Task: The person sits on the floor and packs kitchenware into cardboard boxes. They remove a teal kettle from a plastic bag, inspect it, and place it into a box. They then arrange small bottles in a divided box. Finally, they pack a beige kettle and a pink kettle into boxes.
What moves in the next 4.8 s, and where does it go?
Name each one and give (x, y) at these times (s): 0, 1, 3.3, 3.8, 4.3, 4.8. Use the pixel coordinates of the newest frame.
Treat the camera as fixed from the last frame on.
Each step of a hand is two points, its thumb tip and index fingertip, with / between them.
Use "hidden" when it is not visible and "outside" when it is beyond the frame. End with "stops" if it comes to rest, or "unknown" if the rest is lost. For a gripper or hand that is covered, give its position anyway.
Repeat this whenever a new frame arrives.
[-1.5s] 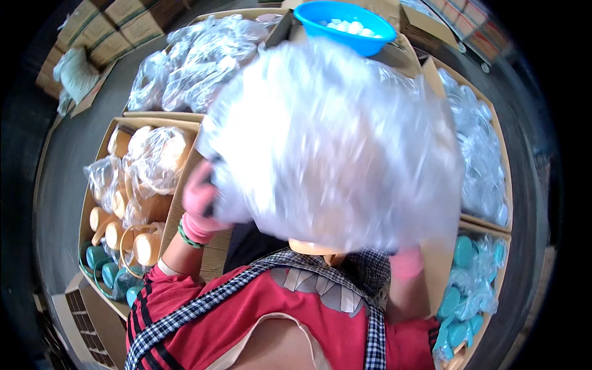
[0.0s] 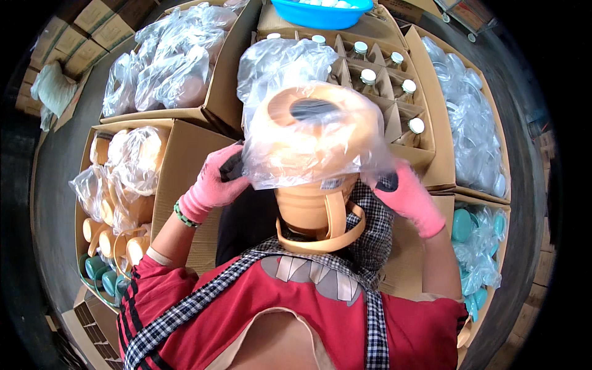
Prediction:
beige kettle: (314, 162) (347, 176) (181, 53) (196, 95) stops
clear plastic bag of the beige kettle: (310, 120) (402, 119) (177, 82) (203, 92) stops
pink kettle: (178, 85) (178, 85) (114, 170) (118, 164) (114, 157) (114, 157)
clear plastic bag of the pink kettle: (176, 80) (176, 80) (104, 194) (111, 181) (108, 163) (108, 163)
left hand: (246, 176)/(254, 159) (242, 216)/(248, 213) (44, 248)/(39, 240) (60, 251)/(60, 238) (101, 154)/(81, 154) (196, 92)/(185, 78)
right hand: (372, 189)/(372, 168) (398, 142)/(401, 120) (172, 72)/(180, 69) (195, 106)/(200, 111) (401, 182)/(403, 177) (392, 190)/(395, 183)

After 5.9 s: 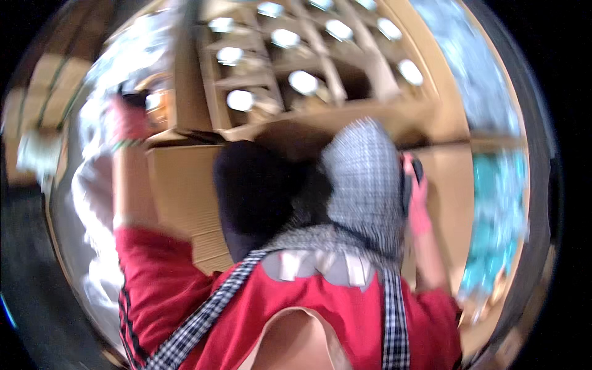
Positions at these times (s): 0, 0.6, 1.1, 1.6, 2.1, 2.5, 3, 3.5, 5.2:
beige cup lid: hidden (363, 235) (351, 236) (385, 189) (263, 155) (143, 115) (139, 104) (155, 104) hidden
left hand: (140, 87)/(135, 80) (312, 210)/(336, 175) (328, 211)/(338, 178) (350, 186)/(352, 163) (220, 153)/(231, 121) (116, 108)/(127, 103) (145, 108)/(124, 95) (153, 93)/(144, 89) unknown
right hand: (410, 166)/(406, 161) (404, 225)/(402, 226) (349, 245)/(356, 243) (376, 189)/(369, 186) (322, 168)/(321, 145) (328, 178)/(328, 154) (327, 172)/(328, 151) (328, 172)/(331, 152) outside

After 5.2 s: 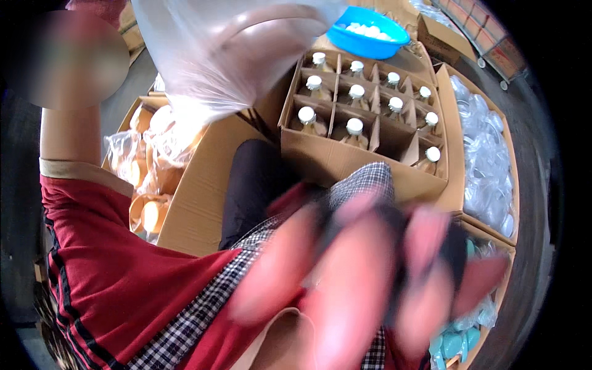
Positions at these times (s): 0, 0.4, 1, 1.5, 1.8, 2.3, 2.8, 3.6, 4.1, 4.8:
pink kettle: hidden (370, 128) (325, 149) (349, 154) (353, 170) (350, 171) (311, 149) (325, 153) (338, 166) (348, 170)
clear plastic bag of the pink kettle: hidden (367, 92) (316, 144) (315, 186) (312, 225) (284, 196) (339, 201) (355, 117) (377, 124) (401, 137)
right hand: (340, 282)/(329, 211) (423, 125)/(420, 105) (371, 178)/(385, 152) (416, 218)/(430, 177) (363, 257)/(381, 232) (349, 247)/(369, 227) (374, 205)/(393, 191) (392, 199)/(402, 183) (395, 206)/(406, 193) (408, 192)/(418, 186)

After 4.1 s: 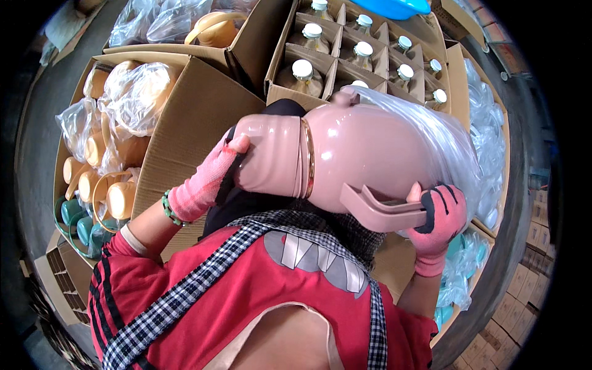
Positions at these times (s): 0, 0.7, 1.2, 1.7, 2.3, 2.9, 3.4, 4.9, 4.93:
pink kettle: (356, 157) (369, 164) (346, 141) (362, 99) (343, 117) (330, 127) (331, 128) (332, 117) (332, 135)
clear plastic bag of the pink kettle: (439, 139) (452, 153) (429, 105) outside (260, 57) (204, 84) stops
pink kettle base cap: hidden hidden (452, 55) (391, 12) (367, 50) (351, 65) (348, 78) (371, 80) (376, 82)
left hand: (248, 145)/(260, 128) (277, 175)/(280, 123) (350, 41)/(344, 39) outside (236, 83)/(233, 59) (239, 90)/(243, 60) (300, 70)/(306, 62) (386, 121)/(374, 75) (373, 96)/(356, 58)
right hand: (409, 207)/(426, 198) (424, 193)/(437, 191) (361, 198)/(348, 200) (344, 187)/(323, 178) (299, 198)/(285, 181) (288, 207)/(281, 199) (303, 207)/(299, 198) (427, 105)/(407, 92) (426, 106)/(409, 92)

